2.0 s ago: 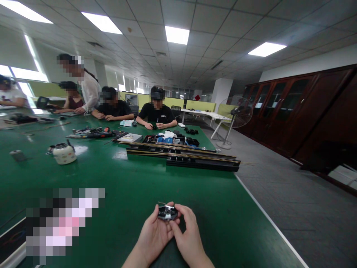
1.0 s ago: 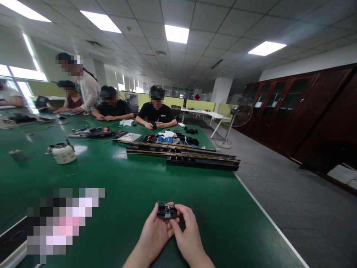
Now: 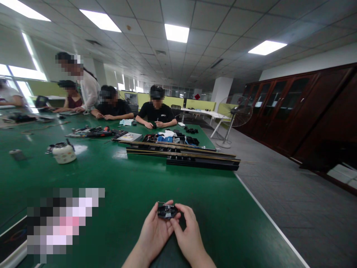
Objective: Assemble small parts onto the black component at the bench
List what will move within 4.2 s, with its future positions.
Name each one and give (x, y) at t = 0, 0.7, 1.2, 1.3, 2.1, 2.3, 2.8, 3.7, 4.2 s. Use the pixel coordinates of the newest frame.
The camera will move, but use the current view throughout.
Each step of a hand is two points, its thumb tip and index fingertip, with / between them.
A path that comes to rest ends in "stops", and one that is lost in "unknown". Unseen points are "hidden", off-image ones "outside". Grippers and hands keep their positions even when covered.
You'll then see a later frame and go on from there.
small gray clip-on cover: (168, 212) (168, 214) (170, 216) (170, 215) (185, 206) (191, 203) (197, 202) (184, 208) (169, 215)
right hand: (176, 219)/(175, 207) (175, 222)/(173, 208) (173, 223)/(169, 213) (174, 223)/(169, 215) (186, 210)/(184, 202) (192, 207)/(190, 199) (197, 205)/(197, 197) (184, 211)/(183, 203) (171, 220)/(168, 213)

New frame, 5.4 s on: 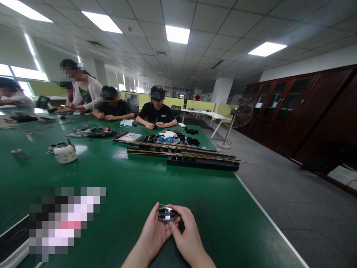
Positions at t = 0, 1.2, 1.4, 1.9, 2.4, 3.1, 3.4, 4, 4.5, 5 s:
black switch body with metal lever: (167, 214) (172, 208) (172, 208) (172, 208) (166, 214) (164, 216) (165, 216) (165, 216) (165, 215) (164, 213)
small gray clip-on cover: (168, 215) (173, 209) (173, 209) (174, 209) (167, 215) (167, 217) (169, 218) (170, 217) (181, 209) (191, 204)
left hand: (163, 203)/(172, 207) (170, 211)/(172, 200) (170, 211)/(172, 201) (167, 205)/(173, 201) (158, 201)/(172, 201) (161, 203)/(170, 203) (162, 204)/(170, 204) (162, 204)/(170, 203) (160, 203)/(168, 207) (158, 202)/(166, 206)
right hand: (174, 223)/(171, 208) (179, 216)/(178, 205) (179, 215)/(178, 205) (179, 216)/(178, 204) (173, 223)/(172, 209) (172, 226)/(168, 213) (171, 226)/(167, 216) (172, 224)/(168, 215) (183, 213)/(181, 206) (192, 208)/(190, 201)

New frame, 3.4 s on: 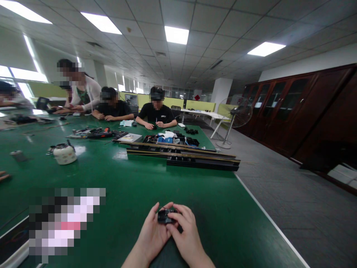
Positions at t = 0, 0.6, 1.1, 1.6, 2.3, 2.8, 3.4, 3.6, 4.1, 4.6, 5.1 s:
small gray clip-on cover: (168, 218) (170, 217) (181, 209) (191, 204) (187, 206) (174, 215) (169, 218) (170, 217) (169, 215) stops
left hand: (162, 205)/(170, 204) (162, 205)/(170, 204) (160, 203)/(168, 208) (158, 202)/(166, 206) (157, 201)/(162, 203) (162, 203)/(168, 207) (163, 205)/(169, 206) (164, 205)/(170, 206) (163, 205)/(170, 206) (161, 204)/(170, 206) (162, 204)/(170, 203)
right hand: (171, 226)/(167, 216) (172, 224)/(168, 215) (182, 213)/(180, 206) (192, 208)/(190, 201) (186, 209)/(188, 204) (175, 219)/(173, 210) (171, 224)/(167, 217) (172, 224)/(168, 218) (172, 224)/(168, 216) (174, 223)/(172, 209) (175, 222)/(173, 209)

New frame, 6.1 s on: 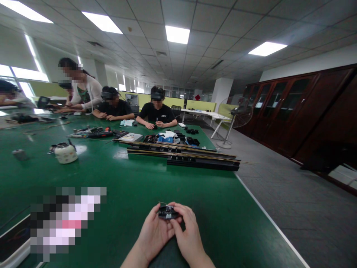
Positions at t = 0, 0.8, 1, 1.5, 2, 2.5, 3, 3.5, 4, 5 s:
small gray clip-on cover: (168, 214) (167, 214) (167, 215) (169, 216) (170, 216) (172, 214) (184, 207) (190, 204) (189, 204) (170, 216)
right hand: (176, 221)/(173, 210) (173, 221)/(171, 212) (174, 221)/(171, 212) (173, 223)/(169, 215) (173, 222)/(168, 215) (176, 219)/(173, 212) (185, 212)/(183, 203) (191, 208)/(191, 200) (190, 209)/(188, 201) (172, 220)/(169, 214)

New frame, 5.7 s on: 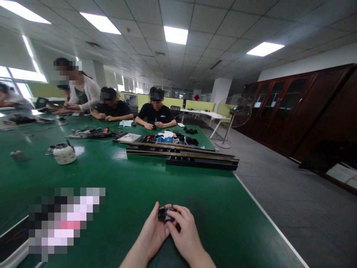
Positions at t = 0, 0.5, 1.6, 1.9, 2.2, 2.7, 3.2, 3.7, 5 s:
small gray clip-on cover: (168, 217) (168, 215) (168, 210) (169, 210) (168, 210) (169, 212) (171, 214) (175, 210) (190, 202)
left hand: (162, 204)/(169, 206) (161, 202)/(170, 205) (162, 204)/(169, 200) (161, 203)/(168, 199) (161, 203)/(171, 200) (162, 203)/(172, 201) (164, 205)/(171, 206) (160, 203)/(169, 202) (157, 202)/(165, 202)
right hand: (171, 223)/(166, 213) (172, 222)/(169, 208) (175, 217)/(174, 206) (176, 217)/(174, 205) (176, 217)/(173, 207) (172, 220)/(170, 210) (172, 219)/(168, 212) (178, 214)/(175, 207) (190, 207)/(190, 199)

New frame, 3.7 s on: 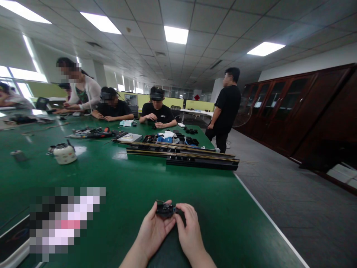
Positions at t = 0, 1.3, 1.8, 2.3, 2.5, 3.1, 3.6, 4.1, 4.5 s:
small gray clip-on cover: (175, 210) (190, 203) (179, 208) (171, 214) (169, 216) (169, 216) (168, 213) (169, 211) (171, 210)
left hand: (161, 203)/(170, 202) (157, 202)/(165, 202) (159, 202)/(167, 201) (161, 205)/(169, 204) (162, 205)/(169, 206) (164, 205)/(172, 207) (164, 206)/(170, 204) (164, 204)/(169, 202) (166, 208)/(170, 201)
right hand: (179, 215)/(176, 207) (191, 207)/(191, 199) (180, 213)/(180, 204) (173, 218)/(171, 211) (172, 221)/(167, 213) (172, 222)/(166, 216) (173, 221)/(171, 208) (175, 218)/(174, 207) (178, 216)/(176, 206)

